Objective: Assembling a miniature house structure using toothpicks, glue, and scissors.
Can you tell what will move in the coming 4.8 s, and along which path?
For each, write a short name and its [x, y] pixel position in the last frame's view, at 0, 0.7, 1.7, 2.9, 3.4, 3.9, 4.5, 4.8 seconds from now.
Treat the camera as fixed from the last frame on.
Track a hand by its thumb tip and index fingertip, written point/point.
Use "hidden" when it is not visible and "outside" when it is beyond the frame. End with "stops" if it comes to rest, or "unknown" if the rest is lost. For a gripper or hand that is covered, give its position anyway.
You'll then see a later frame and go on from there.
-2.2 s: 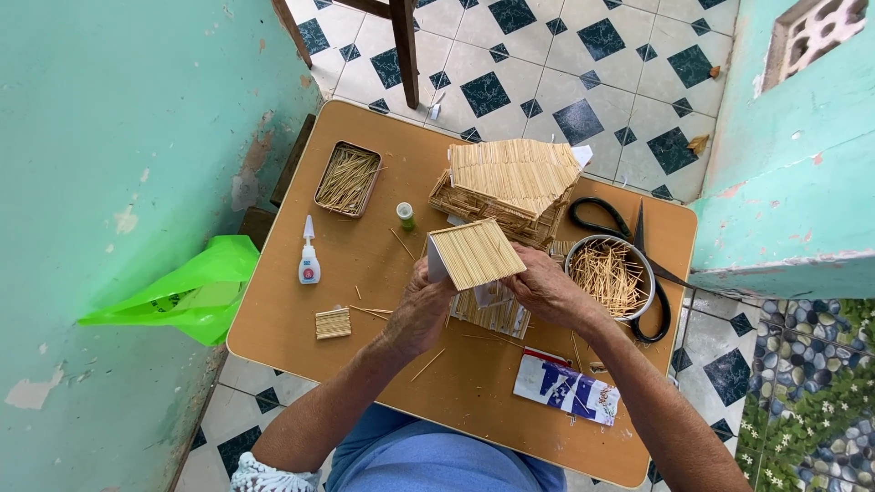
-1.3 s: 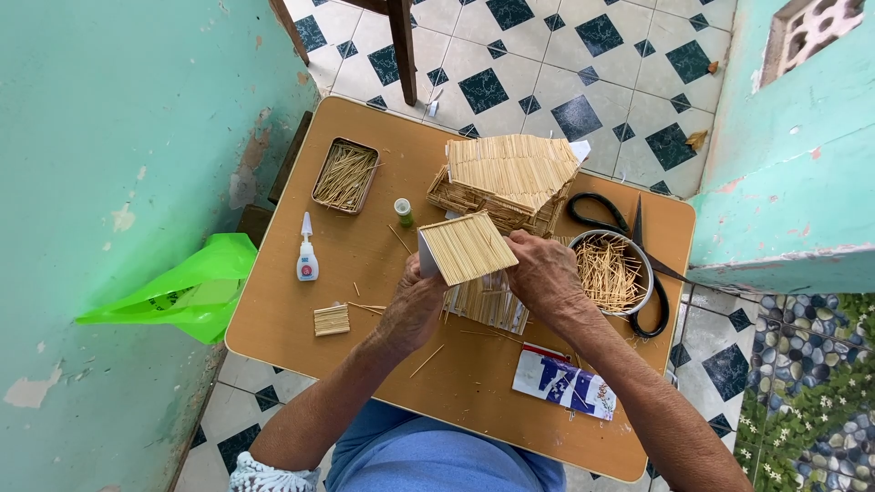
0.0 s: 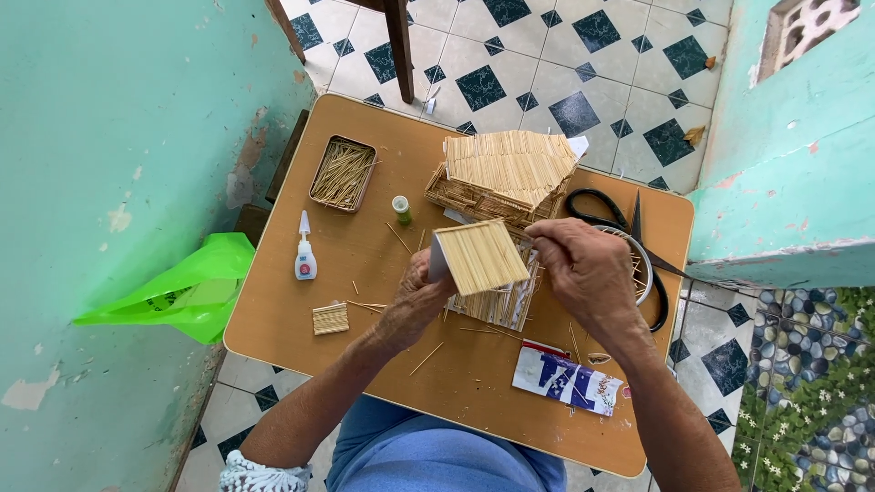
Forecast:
small folded toothpick roof: [477, 257] [450, 268] [462, 266] [512, 256] [498, 251] [506, 253] [503, 254] [510, 260]
left hand: [489, 269]/[481, 249] [454, 271]/[456, 245] [471, 276]/[471, 251] [494, 253]/[501, 221] [480, 256]/[473, 221] [486, 253]/[478, 221] [485, 253]/[480, 222] [491, 259]/[486, 225]
right hand: [540, 242]/[532, 238] [481, 292]/[494, 285] [485, 289]/[494, 296] [549, 250]/[541, 235] [528, 276]/[529, 271] [514, 286]/[529, 266] [535, 273]/[538, 264] [536, 286]/[560, 234]

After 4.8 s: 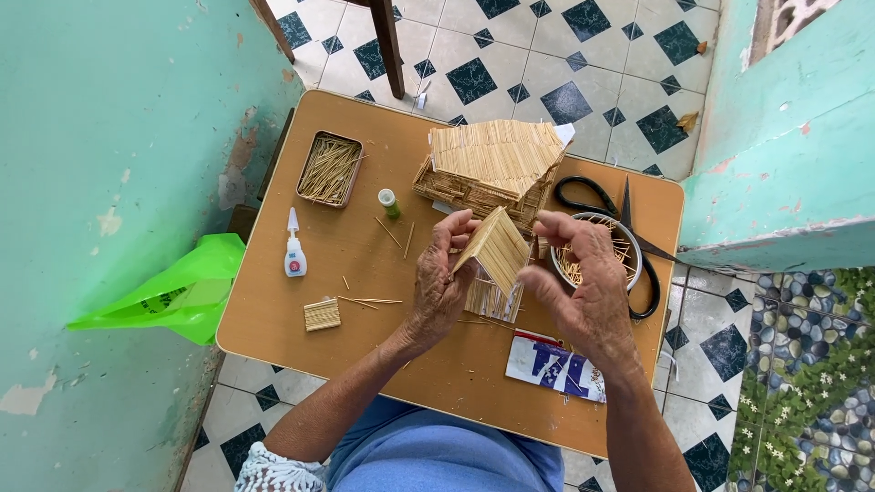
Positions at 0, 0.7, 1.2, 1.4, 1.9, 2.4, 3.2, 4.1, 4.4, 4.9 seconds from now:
small folded toothpick roof: [495, 249] [488, 248] [489, 257] [487, 258] [487, 263] [487, 250] [499, 266] [488, 266] stops
left hand: [476, 248]/[470, 214] [484, 262]/[461, 207] [488, 275]/[481, 222] [491, 280]/[488, 235] [486, 285]/[491, 241] [467, 278]/[464, 230] [475, 240]/[489, 238] [466, 230]/[481, 236] [464, 229]/[474, 235] [464, 231]/[473, 236]
right hand: [519, 272]/[542, 220] [494, 299]/[509, 202] [489, 309]/[514, 208] [487, 309]/[509, 221] [480, 309]/[498, 228] [477, 289]/[522, 209] [535, 265]/[538, 232] [513, 272]/[526, 238] stops

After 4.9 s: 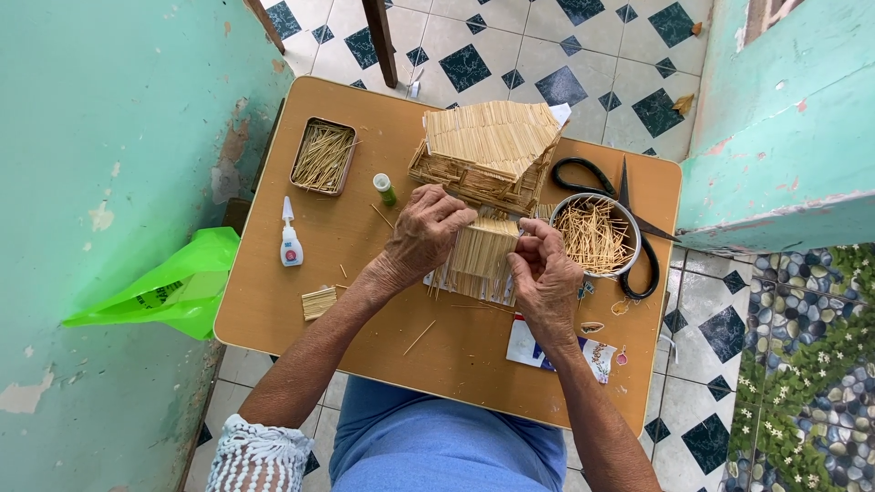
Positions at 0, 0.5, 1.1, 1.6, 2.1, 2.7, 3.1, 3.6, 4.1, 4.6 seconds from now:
left hand: [461, 214]/[471, 219] [457, 214]/[474, 211] [422, 254]/[450, 232] [492, 313]/[487, 281] [497, 299]/[485, 268] [497, 284]/[486, 270] [490, 272]/[503, 285] [489, 276]/[502, 295] [495, 277]/[505, 292] [500, 283]/[502, 283]
right hand: [512, 253]/[524, 222] [512, 250]/[522, 222] [512, 250]/[523, 222] [508, 248]/[520, 222] [509, 246]/[520, 221] [512, 247]/[520, 224] [511, 247]/[511, 229] [514, 256]/[513, 242] [497, 251]/[497, 255] [500, 249]/[504, 256]

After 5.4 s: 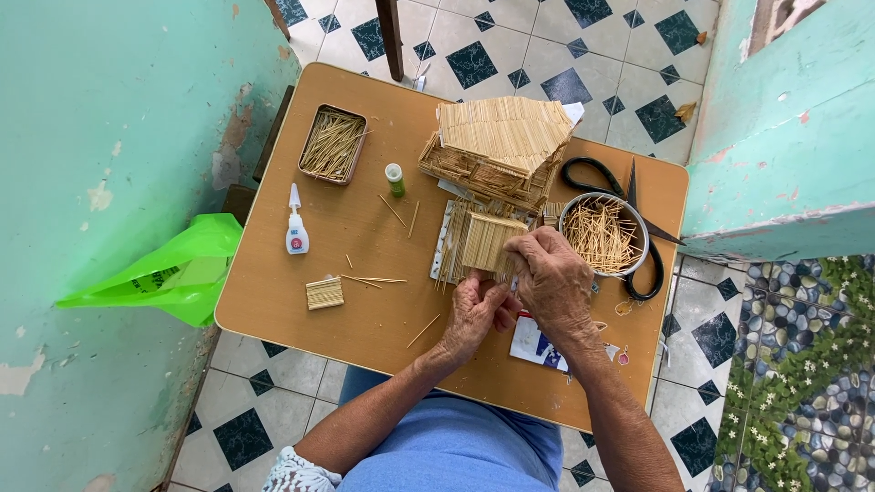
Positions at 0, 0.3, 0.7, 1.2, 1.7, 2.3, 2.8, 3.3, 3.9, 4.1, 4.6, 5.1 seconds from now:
left hand: [508, 283]/[509, 279] [506, 283]/[506, 273] [503, 300]/[498, 277] [452, 269]/[452, 239] [453, 245]/[456, 237] [458, 222]/[470, 202] [435, 243]/[443, 226] [437, 244]/[443, 227] [437, 246]/[443, 228] [438, 245]/[443, 227] [425, 247]/[431, 227] [423, 251]/[430, 233]
right hand: [507, 247]/[510, 251] [514, 247]/[514, 247] [533, 248]/[532, 243] [533, 276]/[537, 263] [531, 290]/[541, 272] [478, 302]/[471, 295] [469, 301]/[472, 304] [462, 298]/[468, 303] [473, 319]/[477, 284] [497, 340]/[486, 319] [657, 230]/[662, 235] [645, 251]/[640, 247]

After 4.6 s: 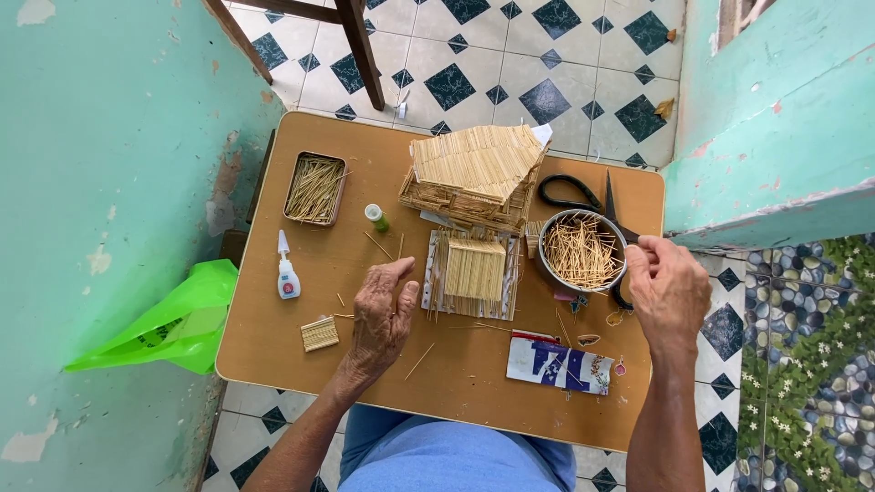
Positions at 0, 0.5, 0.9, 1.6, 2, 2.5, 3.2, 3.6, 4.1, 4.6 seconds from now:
round metal tin of toothpicks: [584, 250] [586, 254] [570, 305] [338, 282] [330, 261] stops
small white glue bottle: [287, 275] [287, 275] [287, 275] [287, 275] [287, 275] [268, 262] [276, 273] stops
left hand: [411, 282]/[415, 262] [408, 286]/[414, 268] [419, 330]/[426, 298] [316, 279]/[308, 260] [321, 261]/[294, 239] [321, 260]/[292, 239] [316, 261]/[269, 236] [430, 330]/[413, 298] [437, 322]/[421, 293] [444, 331]/[416, 281]
right hand: [636, 241]/[643, 244] [629, 260]/[624, 257] [627, 286]/[617, 279] [427, 282]/[426, 272] [543, 271]/[536, 261] [548, 284]/[546, 278] [534, 290]/[531, 284] [505, 315]/[502, 306] [518, 314]/[513, 309] [534, 303]/[531, 293]

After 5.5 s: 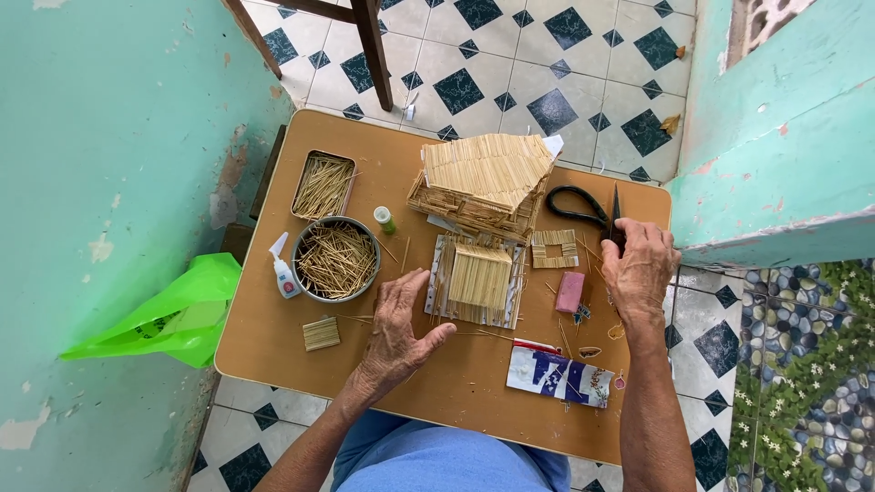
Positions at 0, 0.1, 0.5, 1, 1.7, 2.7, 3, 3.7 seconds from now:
large black scissors: [617, 232] [617, 232] [618, 229] [614, 226] [659, 236] [657, 278] [662, 271] [486, 236]
left hand: [454, 327]/[430, 274] [455, 326]/[431, 273] [449, 322]/[429, 275] [447, 321]/[430, 277] [460, 334]/[449, 295] [662, 386]/[699, 301] [665, 356]/[688, 306] [502, 283]/[476, 249]
right hand: [606, 242]/[617, 225] [608, 236]/[618, 221] [611, 231]/[623, 215] [595, 215]/[596, 207] [648, 220]/[663, 221] [673, 368]/[677, 381] [636, 347]/[633, 372] [595, 249]/[601, 246]

